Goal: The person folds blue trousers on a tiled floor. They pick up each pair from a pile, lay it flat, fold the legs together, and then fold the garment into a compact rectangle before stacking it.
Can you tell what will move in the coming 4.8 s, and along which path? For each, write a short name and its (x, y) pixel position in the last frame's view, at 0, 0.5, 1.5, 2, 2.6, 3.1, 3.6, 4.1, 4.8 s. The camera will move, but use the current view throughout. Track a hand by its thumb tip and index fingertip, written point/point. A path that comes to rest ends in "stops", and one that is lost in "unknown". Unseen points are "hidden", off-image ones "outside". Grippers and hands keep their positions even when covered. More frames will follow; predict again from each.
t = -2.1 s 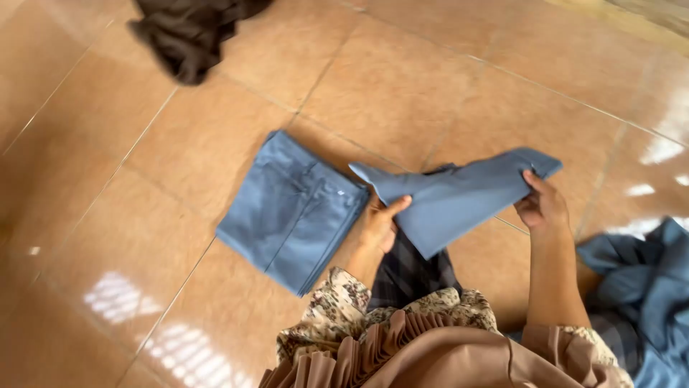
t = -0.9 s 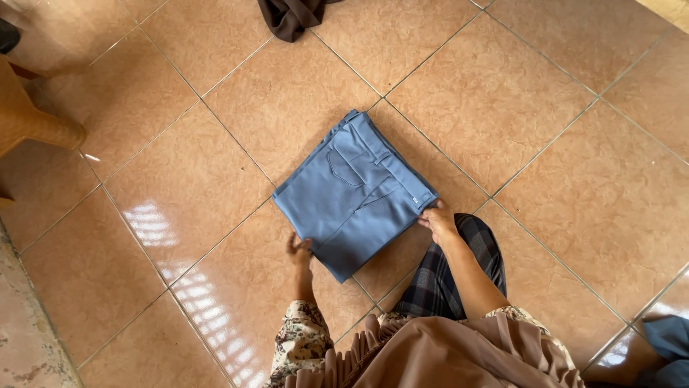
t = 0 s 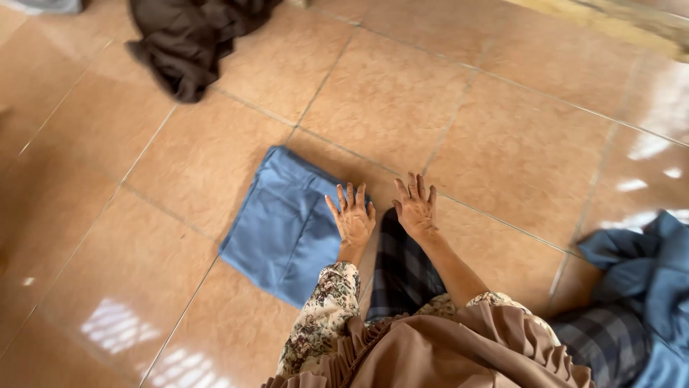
left hand: (370, 204)/(362, 184) (480, 208)/(478, 186) outside outside outside (686, 346)/(663, 324) (627, 297)/(628, 299) (679, 331)/(634, 317) (645, 201)/(609, 201)
right hand: (393, 200)/(396, 178) (497, 214)/(513, 195) outside outside outside outside (644, 356)/(661, 356) (612, 329)/(629, 328) (629, 360)/(627, 356)

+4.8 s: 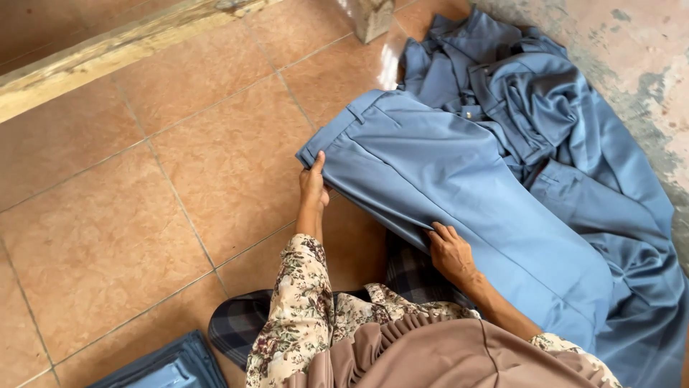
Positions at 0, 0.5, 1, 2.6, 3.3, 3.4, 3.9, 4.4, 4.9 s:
blue trousers: (479, 210) (406, 214) (349, 212) (200, 264) (196, 267) (194, 265) (199, 262) (206, 262) (205, 260)
left hand: (324, 147)/(318, 156) (204, 217)/(211, 229) (145, 284)/(162, 288) (138, 341)/(106, 348) (274, 275)/(272, 260) (272, 275)/(271, 260) (261, 268)/(259, 267) (269, 279)/(271, 279) (272, 275)/(269, 276)
right hand: (430, 238)/(428, 234) (325, 233)/(331, 233) (270, 240)/(272, 240) (281, 257)/(272, 250) (355, 217)/(349, 208) (350, 214)/(330, 200) (368, 214)/(364, 210) (372, 204)/(381, 203) (370, 198)/(376, 191)

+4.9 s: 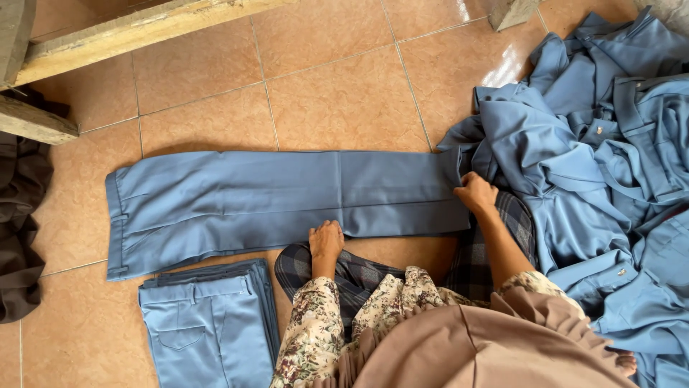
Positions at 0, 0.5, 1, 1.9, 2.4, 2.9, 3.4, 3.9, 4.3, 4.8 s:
blue trousers: (289, 202) (294, 202) (292, 204) (352, 199) (320, 204) (323, 200) (349, 187) (366, 189) (366, 194) (366, 186)
left hand: (341, 233)/(338, 234) (352, 240)/(349, 241) (347, 240)/(349, 221) (412, 251)/(416, 216) (441, 262)/(442, 260) (342, 231)/(332, 219) (381, 242)/(368, 210) (431, 241)/(424, 240) (393, 257)/(396, 255) (325, 220)/(302, 218)
right hand: (454, 190)/(462, 185) (470, 193)/(473, 186) (463, 193)/(471, 189) (510, 146)/(514, 132) (350, 201)/(359, 171) (434, 207)/(450, 196) (444, 175)/(448, 158) (338, 193)/(343, 170) (386, 232)/(390, 207) (384, 232)/(392, 194)

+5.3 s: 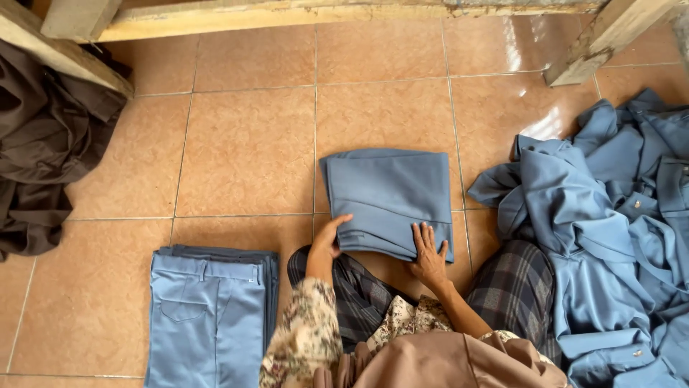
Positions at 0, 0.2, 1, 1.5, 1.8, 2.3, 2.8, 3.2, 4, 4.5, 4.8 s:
blue trousers: (390, 203) (364, 212) (387, 199) (386, 214) (387, 233) (239, 262) (209, 332) stops
left hand: (352, 215)/(343, 222) (337, 227)/(336, 231) (395, 256)/(400, 275) (384, 249)/(374, 250) (370, 253)/(363, 253) (197, 336)/(194, 328) outside outside (223, 320)/(186, 330) (304, 245)/(273, 233) (372, 224)/(350, 202)
right hand: (409, 262)/(413, 223) (409, 264)/(392, 230) (407, 230)/(410, 237) (427, 216)/(427, 225) (446, 203)/(446, 205) (276, 186)/(276, 172) (238, 293)/(254, 264) (249, 288)/(260, 266) (244, 302)/(232, 276) (325, 234)/(326, 207) (394, 223)/(403, 198)

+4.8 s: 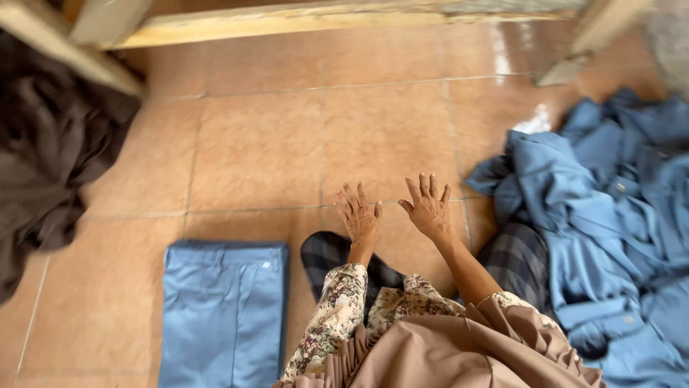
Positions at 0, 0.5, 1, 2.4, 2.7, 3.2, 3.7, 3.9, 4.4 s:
blue trousers: hidden outside outside outside outside (661, 224) outside outside (626, 204)
left hand: (378, 204)/(357, 184) (506, 208)/(500, 178) (594, 290)/(605, 266) outside (576, 142)/(564, 141) (509, 214)/(506, 208) (581, 199)/(554, 211) (547, 183)/(540, 185) (403, 174)/(405, 173)
right hand: (398, 202)/(407, 180) (519, 209)/(539, 192) (646, 309)/(662, 297) outside outside (581, 215)/(562, 190) (653, 89)/(657, 72) (656, 71)/(658, 62) (448, 176)/(445, 162)

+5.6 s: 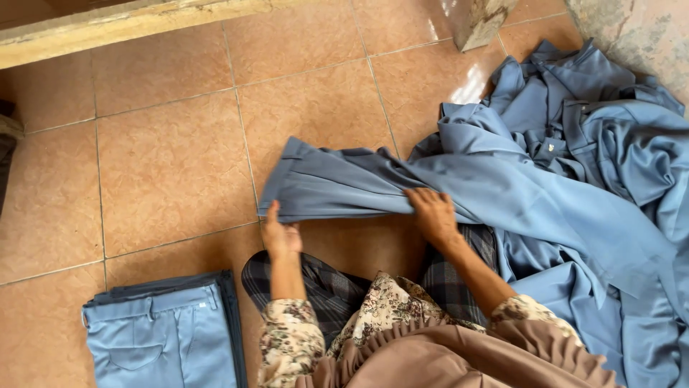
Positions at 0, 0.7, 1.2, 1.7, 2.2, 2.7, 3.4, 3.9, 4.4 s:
blue trousers: (474, 189) (344, 187) (334, 185) (325, 183) (314, 178) (318, 189) (269, 209) (270, 208) (292, 212)
left hand: (275, 196)/(270, 211) (174, 241)/(184, 253) (205, 242)/(209, 257) (176, 240)/(180, 254) (183, 249)/(194, 241) (277, 207)/(298, 209) (160, 252)/(179, 244) (227, 227)/(230, 237) (197, 244)/(209, 251)
right hand: (413, 204)/(403, 192) (407, 161)/(406, 160) (336, 213)/(328, 213) (327, 222)/(329, 215) (311, 196)/(317, 197) (318, 224)/(316, 221) (379, 185)/(372, 187) (407, 251)/(386, 218) (409, 176)/(413, 173)

